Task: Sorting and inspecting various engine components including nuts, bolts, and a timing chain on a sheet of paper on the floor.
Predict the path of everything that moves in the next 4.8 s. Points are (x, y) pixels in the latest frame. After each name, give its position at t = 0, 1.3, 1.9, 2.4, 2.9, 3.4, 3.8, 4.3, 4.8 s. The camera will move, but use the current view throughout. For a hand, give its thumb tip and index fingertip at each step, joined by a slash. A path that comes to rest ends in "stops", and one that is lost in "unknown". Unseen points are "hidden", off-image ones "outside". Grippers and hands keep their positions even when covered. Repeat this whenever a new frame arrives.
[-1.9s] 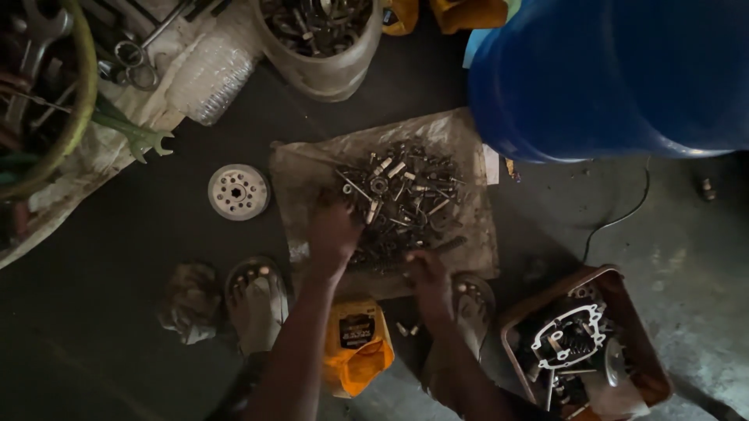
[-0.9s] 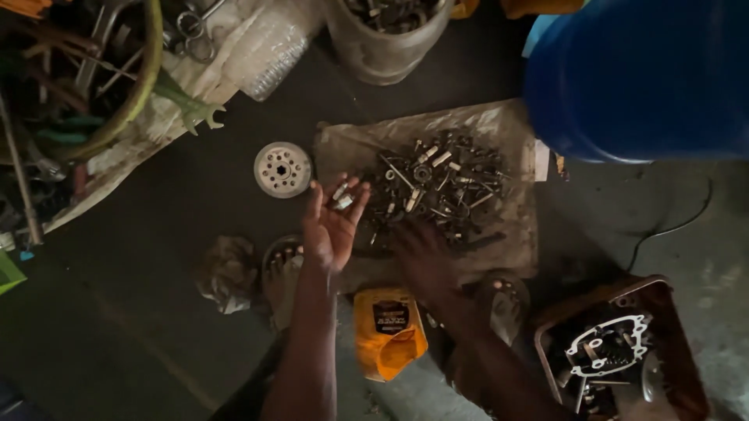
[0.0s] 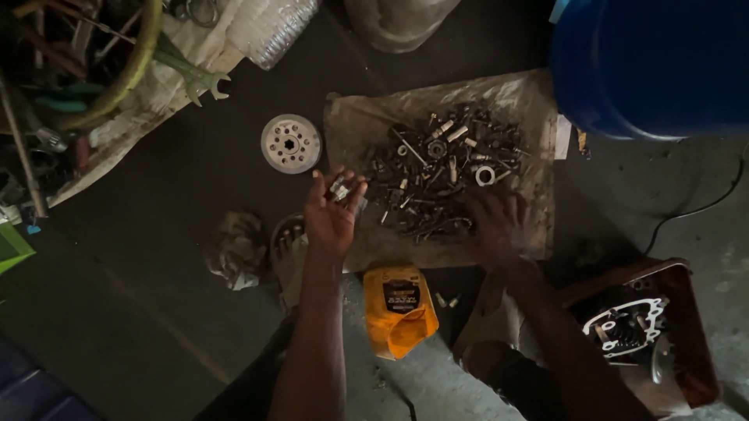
handful of silver sleeve nuts: (341, 189) (352, 206) (381, 213) (398, 273) outside outside outside outside outside
single silver sleeve nut: hidden hidden (405, 208) (462, 242) outside hidden hidden outside outside
left hand: (312, 177)/(339, 171) (333, 186)/(353, 194) (360, 192)/(377, 201) (378, 249)/(407, 248) outside/(492, 391) unknown
right hand: (459, 225)/(458, 197) (403, 203)/(396, 186) (405, 222)/(408, 200) (481, 254)/(467, 238) outside unknown

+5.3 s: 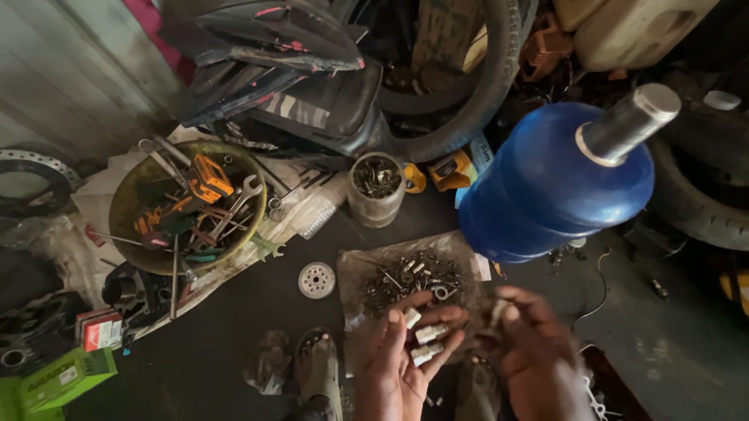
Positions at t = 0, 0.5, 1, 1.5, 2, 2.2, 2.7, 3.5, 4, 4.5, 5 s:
left hand: (393, 312)/(425, 299) (449, 343)/(469, 312) (434, 306)/(442, 287) (409, 304)/(414, 290) (399, 306)/(403, 289) (395, 314)/(399, 300) (393, 356)/(386, 331) (389, 362)/(374, 331) (379, 347)/(364, 313) (396, 315)/(383, 288) (437, 278)/(437, 250)
right hand: (506, 316)/(498, 294) (472, 311)/(442, 310) (410, 330)/(399, 332) (388, 375)/(387, 376) (406, 377)/(406, 376) (429, 355)/(430, 351) (426, 330)/(421, 319) (429, 308)/(419, 296) (431, 285)/(429, 276) (446, 263)/(442, 248) (493, 279)/(484, 253)

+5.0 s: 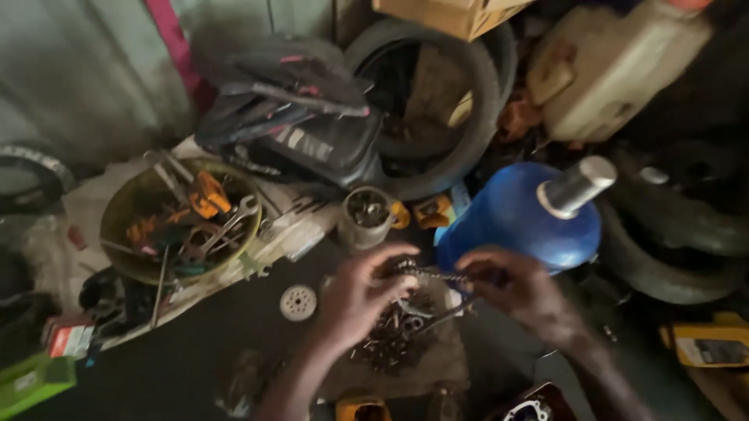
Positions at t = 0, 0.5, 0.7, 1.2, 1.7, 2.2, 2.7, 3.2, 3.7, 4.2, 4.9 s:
metal timing chain: (431, 274) (460, 288) (440, 284) (410, 262) (414, 272) (403, 260) (420, 249) (395, 269) (400, 270) (412, 279) (414, 286)
left hand: (416, 280)/(418, 256) (448, 297)/(451, 285) (438, 297)/(439, 278) (422, 271)/(422, 257) (407, 277)/(403, 274) (344, 234)/(345, 234) (309, 216)/(313, 208) (374, 245)/(381, 240) (379, 253)/(382, 248) (378, 245)/(383, 244) (384, 251)/(389, 241)
right hand: (466, 289)/(460, 264) (436, 314)/(437, 297) (441, 308)/(438, 293) (423, 295)/(426, 279) (437, 294)/(432, 282) (477, 269)/(473, 261) (519, 282)/(514, 276) (449, 302)/(433, 275) (410, 299)/(385, 289) (434, 306)/(406, 298) (436, 303)/(408, 296)

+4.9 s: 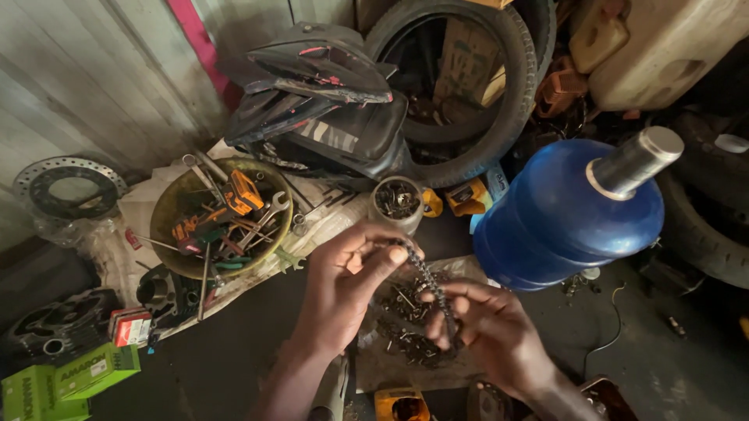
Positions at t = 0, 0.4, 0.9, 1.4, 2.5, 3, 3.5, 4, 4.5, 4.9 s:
metal timing chain: (434, 289) (437, 281) (446, 294) (450, 279) (412, 272) (413, 267) (401, 265) (399, 265) (397, 268) (385, 266)
left hand: (399, 256)/(405, 244) (435, 287)/(440, 269) (442, 283)/(456, 273) (456, 262)/(458, 247) (383, 221)/(407, 224) (402, 228)/(421, 231) (401, 223)/(413, 221) (395, 220)/(405, 219) (397, 221)/(401, 221) (374, 217)/(387, 216)
right hand: (460, 305)/(431, 298) (450, 300)/(437, 277) (454, 295)/(434, 279) (454, 279)/(441, 267) (426, 295)/(411, 289) (415, 308)/(406, 296) (402, 301)/(404, 282) (409, 299)/(399, 278) (404, 289)/(400, 275) (391, 299)/(391, 292)

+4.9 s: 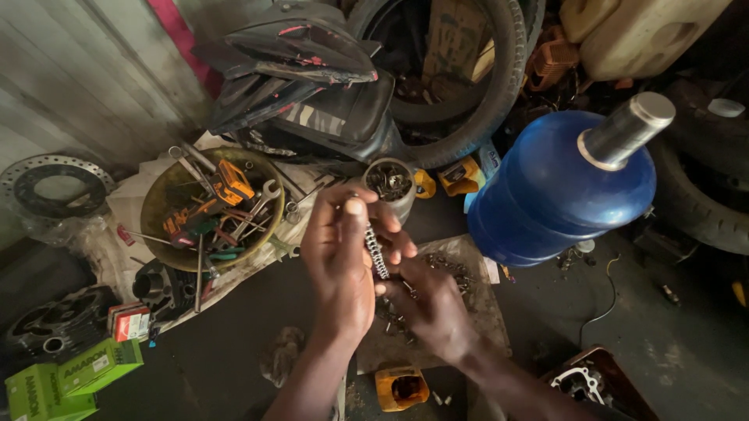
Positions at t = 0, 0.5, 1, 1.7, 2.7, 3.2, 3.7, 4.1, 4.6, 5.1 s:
metal timing chain: (377, 255) (358, 270) (353, 261) (343, 250) (336, 244) (324, 243) (330, 248) (331, 250) stops
left hand: (359, 205)/(374, 203) (270, 183)/(292, 184) (258, 185)/(283, 184) (230, 187)/(256, 184) (201, 194)/(228, 189) (169, 196)/(196, 187) (166, 197)/(189, 180) (164, 199)/(187, 187) (161, 200)/(194, 188) (176, 198)/(209, 176)
right hand: (386, 287)/(386, 280) (398, 296)/(378, 309) (397, 292)/(394, 293) (410, 296)/(410, 280) (442, 279)/(440, 271) (450, 284)/(445, 268) (449, 283)/(447, 267) (448, 295)/(447, 278) (446, 293)/(444, 281) (437, 303)/(429, 290)

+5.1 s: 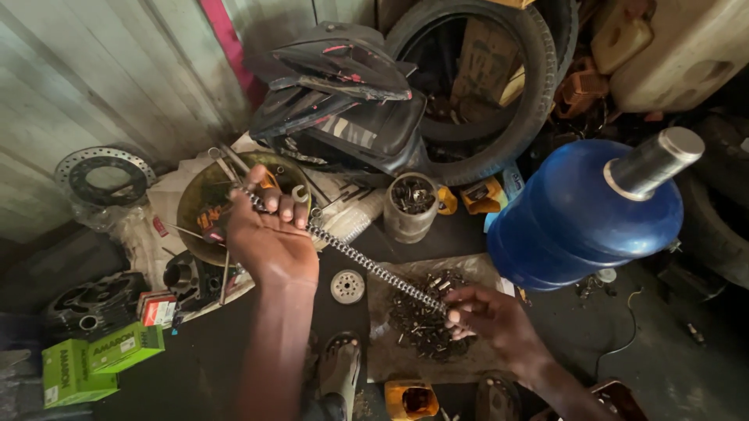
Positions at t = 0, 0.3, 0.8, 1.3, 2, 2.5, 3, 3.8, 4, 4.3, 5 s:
metal timing chain: (353, 255) (354, 260) (398, 238) (404, 236) (415, 234) (418, 230) (418, 243) (405, 252) (396, 251) (403, 269) (487, 292)
left hand: (225, 193)/(255, 175) (229, 191)/(254, 177) (249, 185)/(273, 178) (270, 182)/(286, 177) (277, 185)/(296, 177) (264, 188)/(288, 170) (267, 191)/(290, 181) (253, 196)/(280, 187) (264, 193)/(294, 182) (352, 207)/(382, 203) (482, 263)/(501, 270)
right hand: (456, 314)/(449, 301) (460, 330)/(448, 324) (531, 285)/(522, 269) (540, 274)/(532, 258) (551, 272)/(546, 253) (566, 275)/(569, 263) (568, 294)/(576, 281) (561, 311)/(566, 294) (545, 313)/(550, 298) (512, 323)/(518, 309) (493, 309)/(503, 286)

